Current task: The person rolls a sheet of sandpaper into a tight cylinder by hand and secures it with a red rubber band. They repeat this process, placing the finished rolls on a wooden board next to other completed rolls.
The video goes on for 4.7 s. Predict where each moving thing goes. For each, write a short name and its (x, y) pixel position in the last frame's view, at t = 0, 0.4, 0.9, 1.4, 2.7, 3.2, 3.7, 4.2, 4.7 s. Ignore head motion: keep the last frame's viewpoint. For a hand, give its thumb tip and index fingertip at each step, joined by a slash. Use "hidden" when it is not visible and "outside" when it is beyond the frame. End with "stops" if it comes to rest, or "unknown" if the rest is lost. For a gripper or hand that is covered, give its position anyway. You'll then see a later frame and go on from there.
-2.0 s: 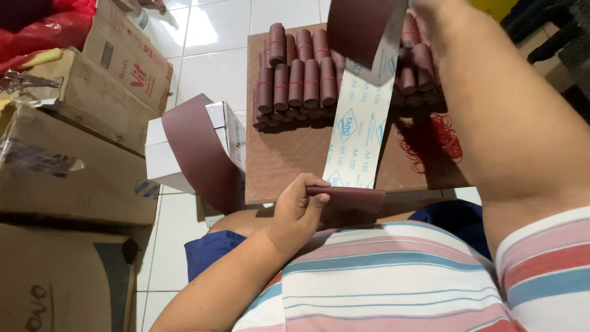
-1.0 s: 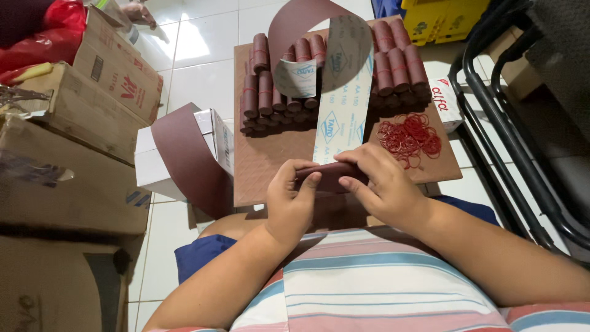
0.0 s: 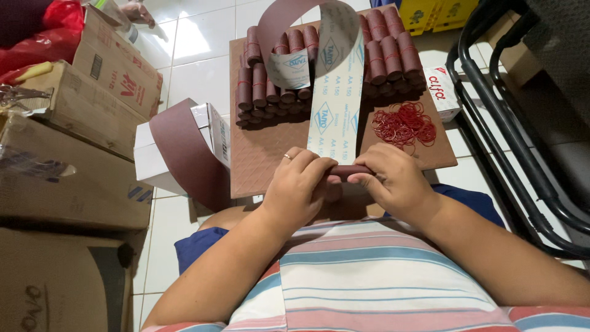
left hand: (336, 176)/(333, 165) (339, 176)/(334, 166) (338, 168)/(330, 158) (332, 164)/(323, 155) (340, 172)/(328, 150) (332, 161)/(324, 155) (332, 170)/(315, 157) (340, 183)/(336, 159) (344, 185)/(334, 159)
right hand: (348, 177)/(350, 165) (349, 176)/(357, 169) (357, 167)/(361, 152) (351, 179)/(367, 128) (359, 166)/(362, 158) (356, 175)/(371, 127) (345, 182)/(358, 142) (353, 182)/(365, 173) (360, 179)/(365, 169)

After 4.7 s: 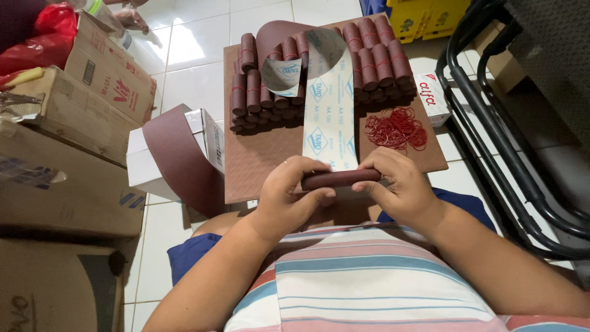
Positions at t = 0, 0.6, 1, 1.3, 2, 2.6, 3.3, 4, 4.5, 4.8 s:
maroon sandpaper strip with printed backing: (330, 136) (330, 134) (331, 135) (331, 136) (332, 135) (337, 140) (340, 148) (329, 168) (325, 166) (324, 167)
left hand: (336, 189)/(326, 163) (335, 184)/(327, 164) (333, 179)/(324, 156) (333, 177)/(323, 160) (336, 177)/(323, 152) (329, 174)/(319, 156) (328, 175)/(319, 150) (319, 184)/(314, 161) (303, 174)/(306, 156) (312, 181)/(305, 153)
right hand: (352, 183)/(357, 173) (354, 180)/(355, 172) (354, 176)/(357, 168) (351, 175)/(356, 158) (355, 171)/(356, 161) (352, 179)/(359, 162) (356, 171)/(358, 157) (350, 169)/(350, 160) (337, 176)/(343, 153) (339, 174)/(344, 154)

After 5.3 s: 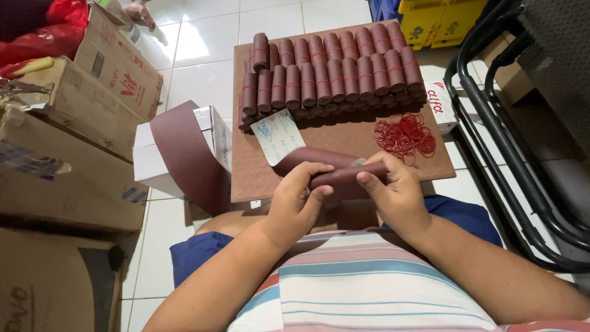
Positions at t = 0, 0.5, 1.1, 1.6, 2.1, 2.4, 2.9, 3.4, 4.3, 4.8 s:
left hand: (329, 185)/(327, 165) (321, 178)/(316, 160) (314, 177)/(313, 163) (322, 180)/(316, 162) (319, 176)/(317, 157) (321, 179)/(317, 152) (320, 180)/(316, 161) (332, 186)/(324, 162) (331, 188)/(323, 160) (327, 181)/(326, 165)
right hand: (357, 173)/(361, 172) (356, 174)/(355, 166) (355, 177)/(354, 167) (358, 176)/(356, 166) (358, 176)/(357, 159) (361, 177)/(357, 164) (349, 192)/(358, 142) (358, 176)/(357, 168) (361, 180)/(361, 167) (372, 170)/(363, 170)

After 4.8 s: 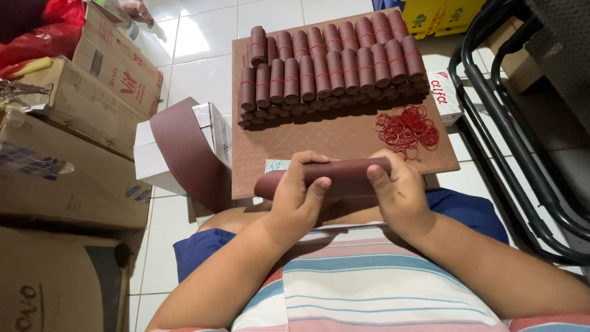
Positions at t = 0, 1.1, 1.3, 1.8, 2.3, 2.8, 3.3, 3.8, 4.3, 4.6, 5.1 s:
maroon sandpaper strip with printed backing: (343, 172) (347, 172) (342, 172) (348, 175) (341, 189) (326, 175) (330, 176) (337, 175) (343, 170) stops
left hand: (327, 177)/(326, 160) (331, 183)/(322, 155) (327, 178)/(322, 158) (329, 176)/(324, 160) (329, 161)/(318, 155) (299, 164)/(300, 148) (311, 187)/(305, 167) (315, 179)/(318, 164) (325, 182)/(316, 154) (317, 179)/(311, 146) (335, 187)/(309, 144)
right hand: (372, 165)/(364, 165) (368, 175)/(366, 160) (361, 185)/(363, 153) (368, 167)/(367, 171) (358, 167)/(341, 182) (336, 222)/(324, 192) (359, 193)/(349, 149) (352, 186)/(361, 153) (356, 182)/(368, 149) (357, 179)/(366, 149) (360, 176)/(365, 156)

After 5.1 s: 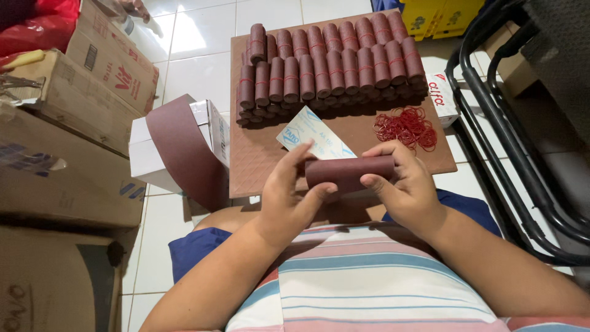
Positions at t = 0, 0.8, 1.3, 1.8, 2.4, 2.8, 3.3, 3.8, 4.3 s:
left hand: (336, 186)/(311, 143) (331, 183)/(322, 153) (343, 190)/(323, 160) (331, 181)/(314, 161) (330, 186)/(317, 156) (333, 184)/(319, 160) stops

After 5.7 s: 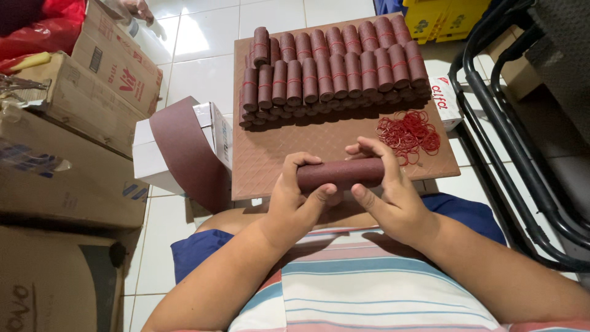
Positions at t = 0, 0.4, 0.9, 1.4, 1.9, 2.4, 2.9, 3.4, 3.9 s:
maroon sandpaper strip with printed backing: (340, 173) (342, 174) (343, 172) (340, 175) (340, 176) (351, 175) (330, 166) (328, 168) (329, 172)
left hand: (332, 185)/(316, 162) (334, 189)/(315, 161) (334, 189)/(316, 159) (331, 182)/(314, 158) (336, 186)/(324, 165) (337, 180)/(349, 162) (325, 179)/(330, 155) (317, 182)/(326, 158) (324, 186)/(327, 161)
right hand: (356, 188)/(360, 142) (359, 185)/(363, 158) (365, 175)/(364, 159) (352, 188)/(358, 157) (350, 183)/(353, 163) (344, 159)/(348, 171) (391, 155)/(388, 153) (411, 164)/(412, 161) (411, 150)/(408, 142)

